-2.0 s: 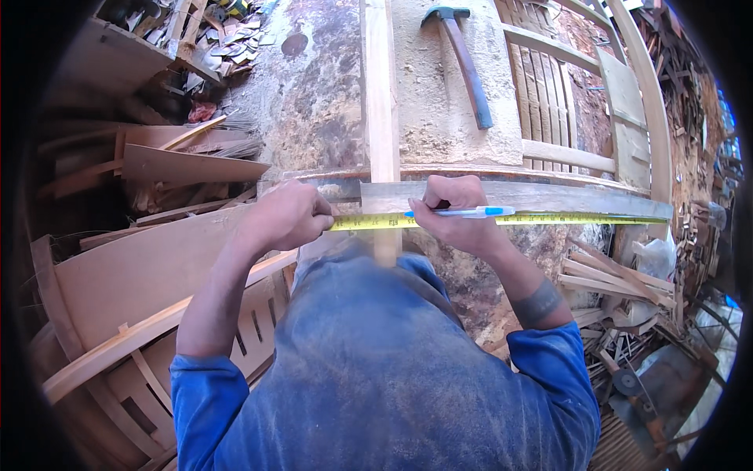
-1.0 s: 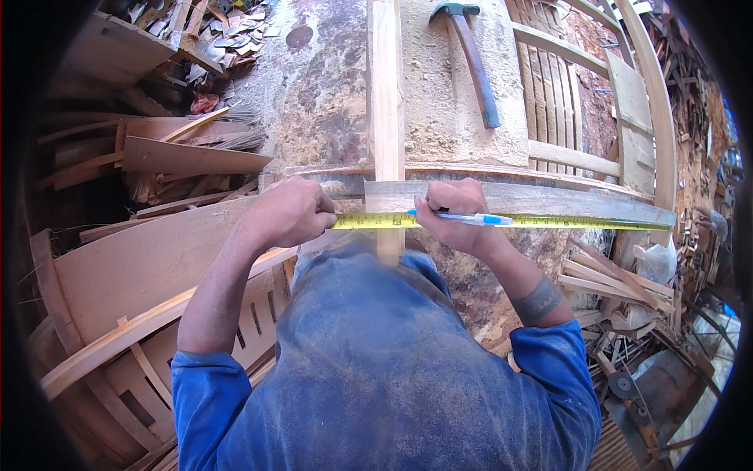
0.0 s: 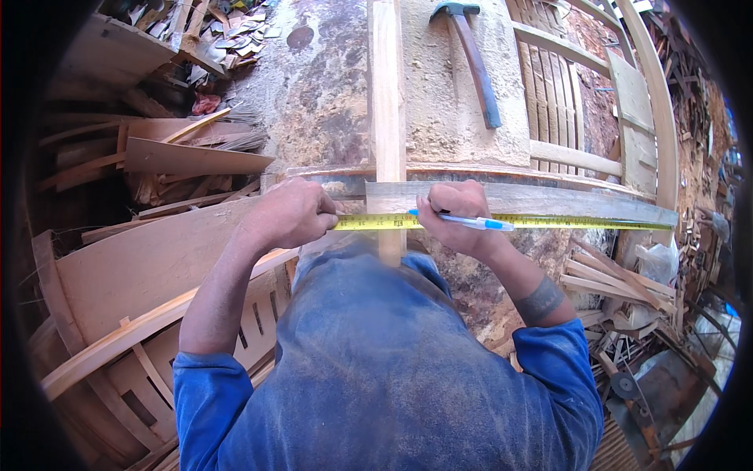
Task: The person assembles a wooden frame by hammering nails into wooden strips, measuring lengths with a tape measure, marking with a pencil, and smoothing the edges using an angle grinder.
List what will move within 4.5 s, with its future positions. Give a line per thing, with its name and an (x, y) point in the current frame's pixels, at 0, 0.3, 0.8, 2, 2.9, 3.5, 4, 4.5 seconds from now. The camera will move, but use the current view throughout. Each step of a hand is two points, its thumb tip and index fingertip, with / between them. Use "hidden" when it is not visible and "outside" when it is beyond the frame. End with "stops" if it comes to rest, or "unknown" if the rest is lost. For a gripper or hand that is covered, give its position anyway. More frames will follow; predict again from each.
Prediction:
orange and black tape measure with yellow blade: (376, 221) (381, 221) (387, 193) outside outside outside stops
blue and white pen: (461, 219) (477, 212) (607, 274) hidden hidden outside stops
left hand: (327, 220)/(329, 216) (331, 220)/(331, 216) (235, 190)/(239, 186) outside unknown
right hand: (419, 201)/(451, 213) (445, 185)/(458, 202) (641, 272)/(622, 242) outside outside outside outside outside/(475, 1)

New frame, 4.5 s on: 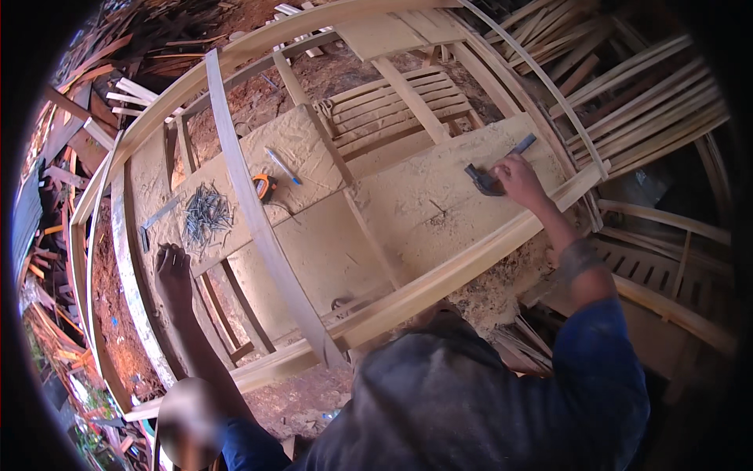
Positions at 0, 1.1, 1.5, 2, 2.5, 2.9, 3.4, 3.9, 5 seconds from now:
claw hammer with wooden handle: (500, 166) (458, 202) (448, 202) (440, 202) (443, 236) (439, 231) (429, 227) (431, 239) (414, 243)
handful of nails: (171, 256) (511, 323) (514, 303) (479, 304) (482, 268) (477, 264) (464, 265) (428, 364) (312, 360)
left hand: (168, 252)/(167, 245) (519, 317)/(514, 319) (521, 297)/(516, 296) (479, 297)/(476, 286) (490, 265)/(462, 257) (489, 270)/(462, 259) (469, 259)/(461, 258) (417, 356)/(418, 343) (313, 357)/(306, 357)
right hand: (497, 171)/(497, 168) (477, 210)/(479, 210) (464, 210)/(466, 213) (458, 214)/(460, 215) (480, 255)/(479, 255) (477, 250)/(477, 248) (466, 252)/(468, 250) (454, 250)/(451, 244) (445, 256)/(434, 250)

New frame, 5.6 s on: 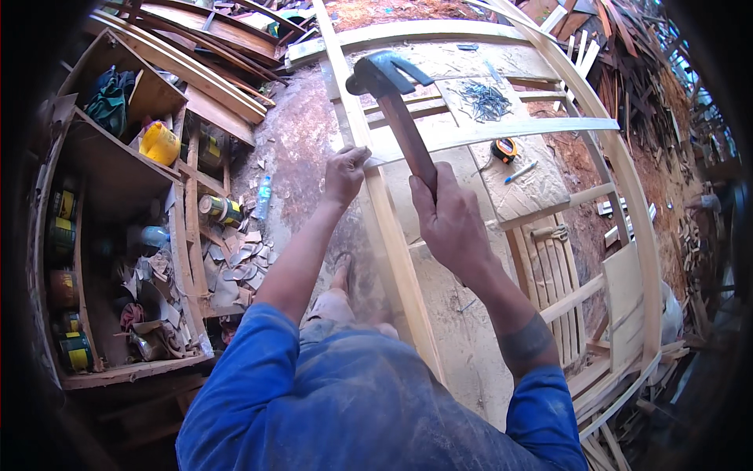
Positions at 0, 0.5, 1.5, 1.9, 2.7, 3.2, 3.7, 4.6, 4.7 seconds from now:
claw hammer with wooden handle: (407, 135) (400, 153) (441, 250) (438, 243) (413, 243) (412, 240) (401, 143) (462, 195) (392, 175)
left hand: (366, 155)/(369, 150) (365, 154)/(371, 148) (351, 156)/(355, 154) (350, 155)/(353, 152) (349, 156)/(351, 154) (345, 157)/(349, 156) (354, 155)/(356, 151) (344, 164)/(354, 168) (320, 190)/(325, 198)
right hand: (415, 180)/(426, 187) (408, 178)/(421, 180) (444, 243)/(434, 259) (435, 245)/(431, 256) (420, 271)/(431, 271) (418, 270)/(429, 270) (405, 184)/(420, 180) (476, 179)/(488, 179) (395, 196)/(407, 199)

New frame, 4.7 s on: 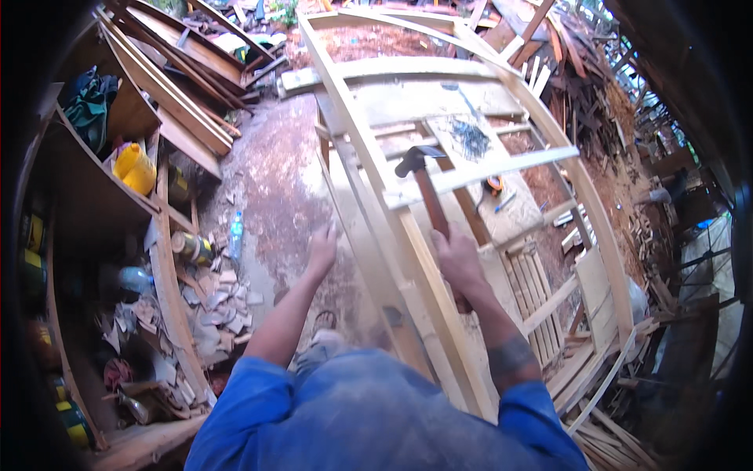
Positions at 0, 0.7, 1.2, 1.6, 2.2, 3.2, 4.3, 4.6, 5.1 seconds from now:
claw hammer with wooden handle: (434, 214) (562, 203) (404, 391) outside outside outside outside outside outside
left hand: (333, 229)/(334, 236) (302, 333)/(303, 333) (297, 337)/(294, 340) (380, 421)/(380, 414) outside outside outside outside (479, 460)/(479, 450)
right hand: (441, 232)/(446, 235) (497, 207)/(495, 212) (389, 410)/(397, 407) outside outside outside outside outside outside

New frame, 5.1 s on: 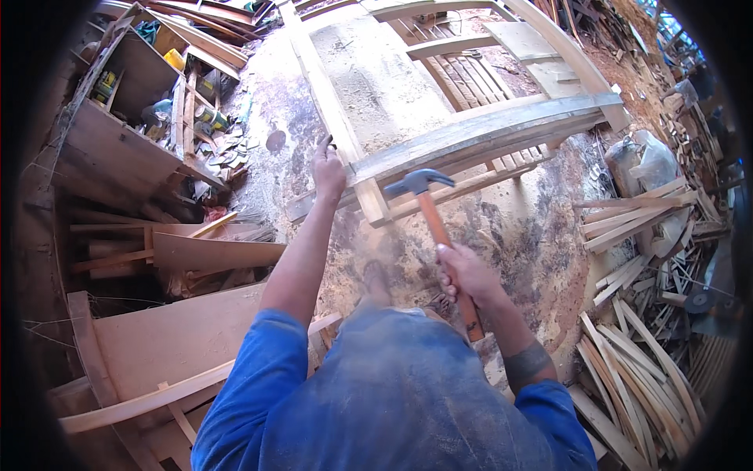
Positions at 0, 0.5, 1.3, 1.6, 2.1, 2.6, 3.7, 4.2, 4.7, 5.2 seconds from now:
claw hammer with wooden handle: (441, 239) (441, 241) (429, 98) (429, 89) (503, 46) (616, 32) (438, 205) (391, 103) (375, 52) (370, 50)
left hand: (328, 148)/(332, 137) (329, 156)/(334, 137) (335, 163)/(336, 139) (333, 164)/(336, 142) (331, 161)/(333, 141) (336, 140)/(341, 142) (280, 209)/(288, 212) (242, 217)/(247, 222) (213, 184)/(217, 188) (227, 130)/(228, 135)
right hand: (443, 246)/(442, 259) (438, 245)/(438, 259) (417, 192)/(428, 180) (443, 135)/(446, 144) (464, 115)/(465, 125) (558, 36)/(530, 80) (422, 235)/(440, 226) (381, 119)/(390, 124) (374, 57)/(385, 53) (242, 5)/(245, 3)

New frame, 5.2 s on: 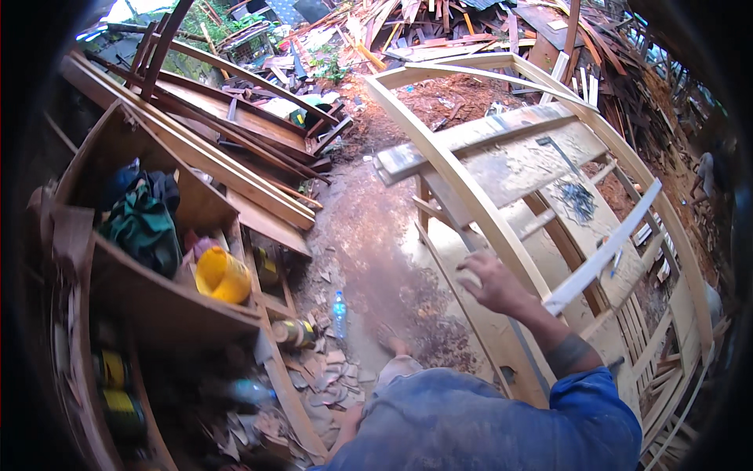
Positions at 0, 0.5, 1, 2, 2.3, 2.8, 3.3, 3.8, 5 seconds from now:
large rectangular wooden frame with cross strips: (612, 247) (612, 247) (612, 247) (612, 247) (612, 247) (551, 113) (590, 144) (598, 190) (647, 117)
left hand: (366, 404)/(364, 405) (318, 207)/(322, 212) (296, 170)/(294, 176) (407, 92)/(406, 94) (484, 74)/(484, 80) (521, 67)/(522, 74) (547, 86)/(551, 95) (564, 107)/(565, 117) (590, 111)/(589, 116)
right hand: (467, 280)/(467, 270) (373, 166)/(369, 171) (362, 119)/(358, 120) (372, 141)/(380, 141) (353, 135)/(362, 139) (360, 102)/(365, 110) (397, 120)/(402, 131) (434, 162)/(437, 174) (608, 106)/(605, 110)

